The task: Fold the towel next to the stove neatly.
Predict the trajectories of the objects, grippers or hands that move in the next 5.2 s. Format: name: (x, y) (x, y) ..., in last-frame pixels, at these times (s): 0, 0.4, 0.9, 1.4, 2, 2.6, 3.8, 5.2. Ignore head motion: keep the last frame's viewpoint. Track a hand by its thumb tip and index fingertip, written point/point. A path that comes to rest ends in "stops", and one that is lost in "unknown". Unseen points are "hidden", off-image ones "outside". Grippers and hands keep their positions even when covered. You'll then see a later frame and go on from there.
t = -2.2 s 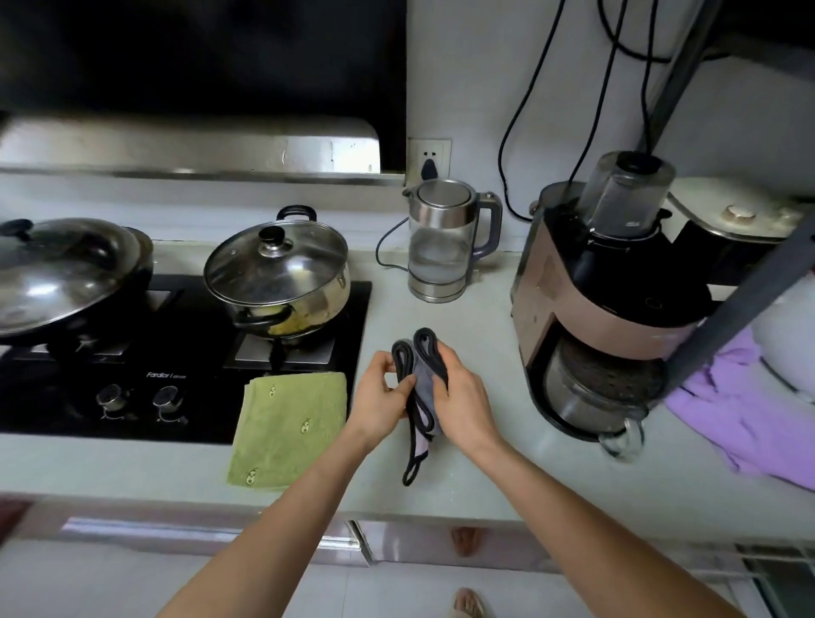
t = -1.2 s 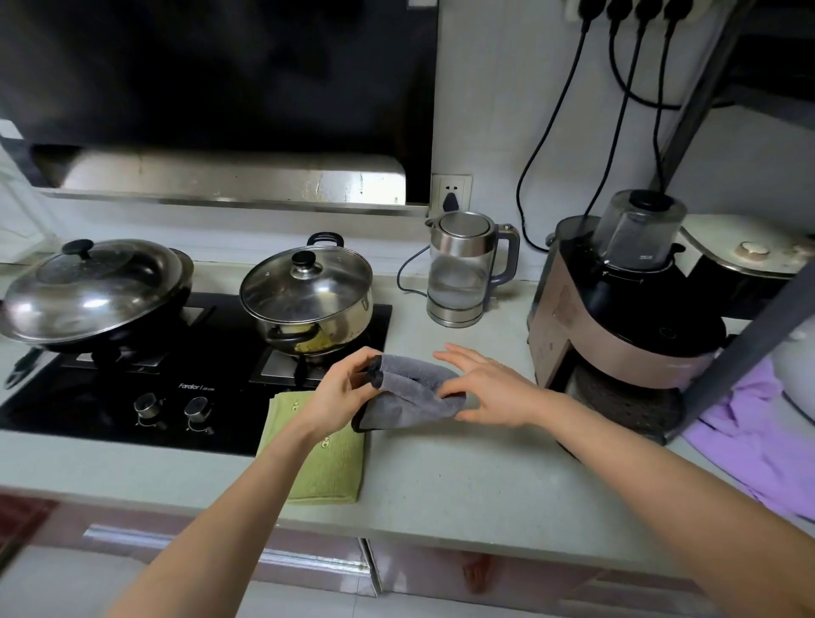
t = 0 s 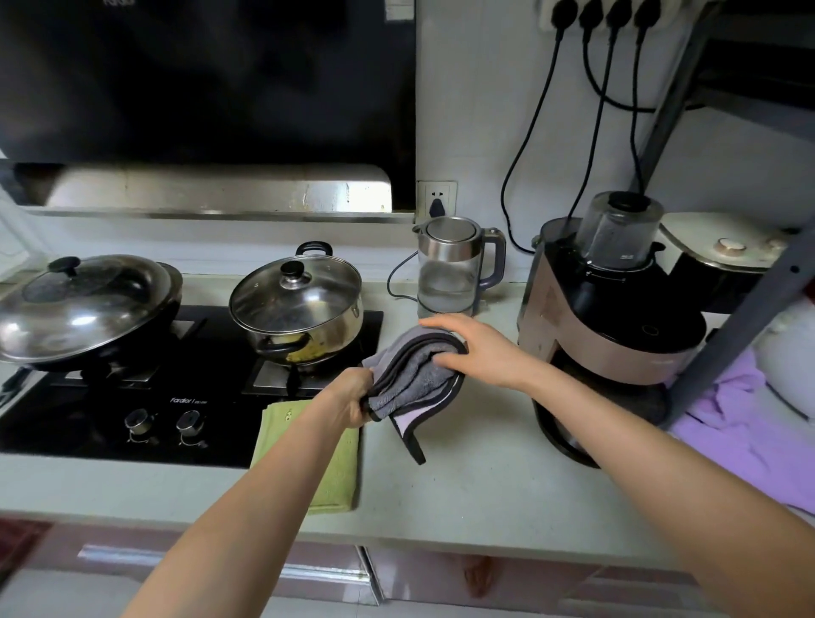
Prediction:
gray towel with black trim: (414, 376) (377, 341) (354, 370) (253, 446) (294, 455) (307, 444) (443, 433) (446, 437)
green towel: (309, 456) (309, 456) (309, 456) (309, 456) (309, 456) (309, 456) (434, 478) (482, 475)
left hand: (382, 378)/(402, 366) (328, 336)/(341, 343) (302, 367)/(303, 370) (218, 420)/(253, 419) (265, 404)/(269, 424) (269, 417)/(264, 429) (433, 427)/(432, 400) (791, 479)/(762, 453)
right hand: (438, 356)/(422, 317) (441, 339)/(396, 332) (373, 377)/(363, 356) (268, 408)/(291, 360) (315, 414)/(325, 413) (324, 407)/(340, 408) (465, 431)/(485, 410) outside

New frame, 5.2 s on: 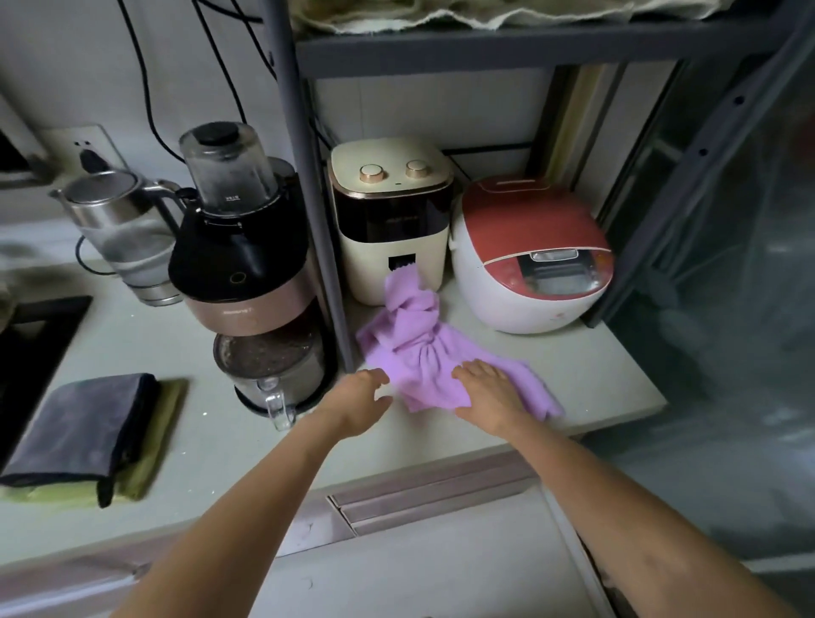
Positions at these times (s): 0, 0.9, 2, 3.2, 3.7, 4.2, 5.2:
purple towel: (433, 350) (518, 421) (543, 410) (555, 541) (491, 464) (483, 493) (436, 540)
left hand: (390, 393)/(386, 372) (467, 417)/(469, 419) (588, 314)/(604, 317) (632, 476)/(551, 442) (370, 444)/(338, 467) (474, 440)/(482, 430) (393, 475)/(397, 482)
right hand: (463, 409)/(461, 376) (537, 314)/(516, 327) (672, 282)/(685, 291) (688, 387)/(683, 398) (670, 344)/(703, 377) (575, 358)/(543, 341) (540, 446)/(539, 457)

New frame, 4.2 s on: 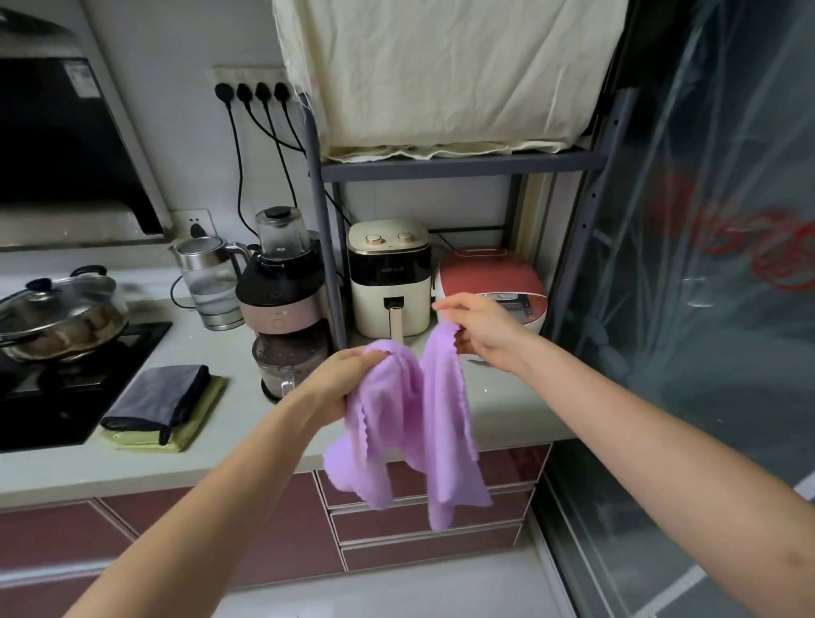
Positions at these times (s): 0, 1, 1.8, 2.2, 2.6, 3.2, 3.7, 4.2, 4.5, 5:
purple towel: (407, 420) (378, 460) (390, 507) (396, 531) (388, 514) (403, 518) (390, 514) (379, 440) (368, 423) (357, 432)
left hand: (388, 358)/(398, 361) (350, 399)/(351, 403) (367, 422)/(366, 422) (391, 457)/(393, 448) (370, 437)/(376, 440) (383, 440)/(391, 434) (367, 411)/(370, 420) (316, 330)/(317, 343) (309, 310)/(313, 319) (304, 315)/(311, 326)
right hand: (446, 317)/(432, 310) (442, 386)/(437, 388) (398, 441)/(409, 449) (400, 443)/(388, 448) (399, 470)/(391, 457) (382, 438)/(393, 441) (382, 431)/(396, 418) (446, 432)/(430, 440) (412, 458)/(399, 464) (405, 449)/(391, 452)

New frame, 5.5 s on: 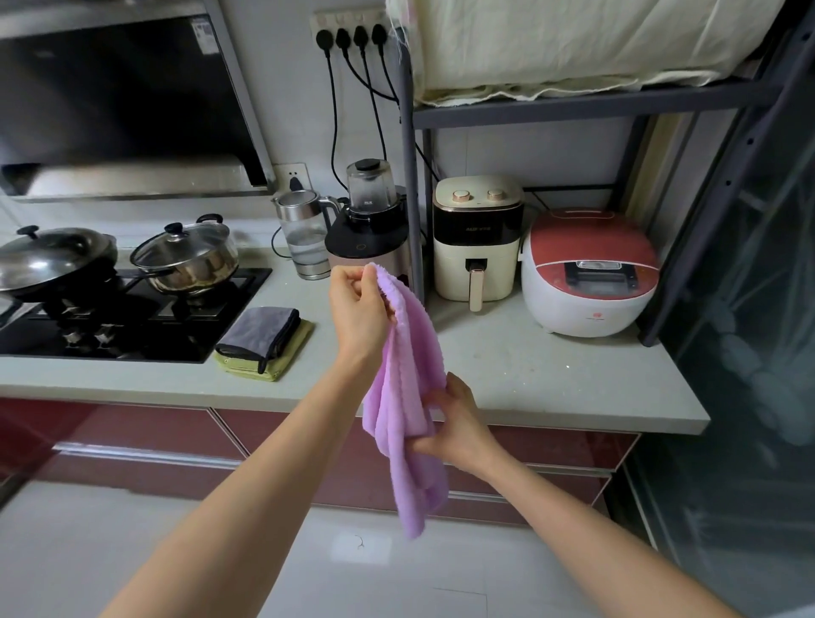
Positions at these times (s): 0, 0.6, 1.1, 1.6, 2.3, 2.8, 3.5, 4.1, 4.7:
purple towel: (407, 395) (419, 396) (472, 414) (477, 427) (467, 436) (460, 426) (464, 445) (491, 416) (494, 369)
left hand: (367, 266)/(372, 278) (336, 306)/(340, 311) (394, 367)/(386, 349) (387, 378)/(386, 389) (366, 356)/(370, 365) (361, 359)/(364, 368) (374, 399)/(375, 402) (384, 382)/(420, 391) (455, 374)/(432, 346)
right hand: (405, 441)/(416, 420) (496, 408)/(483, 398) (562, 387)/(548, 378) (566, 411)/(565, 415) (571, 447)/(569, 449) (577, 430)/(576, 430) (586, 405)/(571, 402) (601, 365)/(608, 366) (545, 367)/(569, 326)

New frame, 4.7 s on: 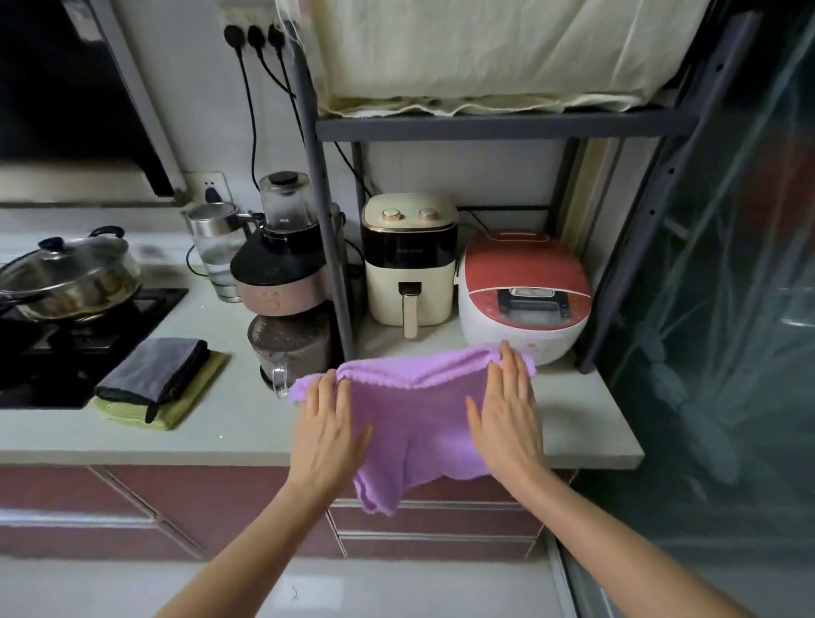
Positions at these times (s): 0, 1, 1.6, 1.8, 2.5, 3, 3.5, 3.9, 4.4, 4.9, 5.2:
purple towel: (414, 418) (403, 411) (414, 407) (412, 409) (411, 410) (412, 415) (412, 420) (414, 424) (425, 425) (426, 434) (438, 441)
left hand: (368, 426)/(344, 391) (356, 394)/(344, 379) (366, 510)/(346, 481) (392, 486)/(370, 471) (364, 473)/(383, 476) (383, 495)/(384, 473) (388, 502)/(386, 509) (381, 532)/(367, 532) (382, 525)/(370, 528) (402, 547)/(390, 532) (412, 537)/(400, 548)
right hand: (471, 413)/(496, 365) (416, 366)/(424, 346) (436, 474)/(436, 461) (454, 497)/(433, 449) (397, 497)/(396, 484) (409, 469)/(402, 472) (500, 484)/(482, 460) (535, 471)/(512, 460) (560, 463)/(531, 448) (536, 422)/(520, 419) (546, 433)/(537, 423)

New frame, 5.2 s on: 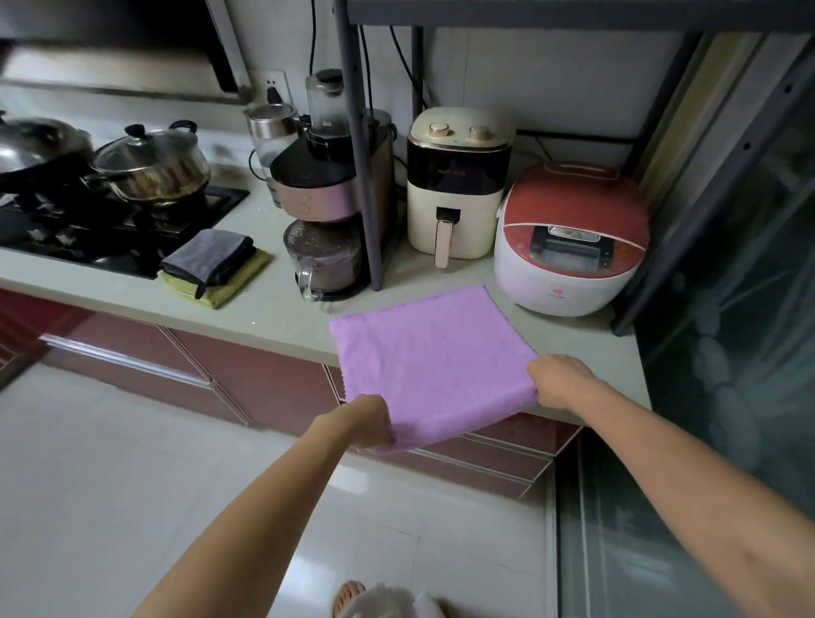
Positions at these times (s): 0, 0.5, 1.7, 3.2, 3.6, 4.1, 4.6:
purple towel: (430, 363) (425, 343) (416, 338) (386, 316) (376, 322) (384, 326) (426, 334)
left hand: (385, 437)/(371, 443) (345, 350)/(344, 357) (379, 326)/(384, 319) (326, 331)/(340, 332) (331, 317)/(334, 318) (369, 295)/(369, 301) (422, 284)/(423, 291)
right hand: (544, 380)/(540, 370) (510, 316)/(504, 317) (429, 307)/(442, 298) (362, 361)/(365, 346) (361, 369)/(362, 370) (395, 350)/(408, 352) (482, 337)/(476, 339)

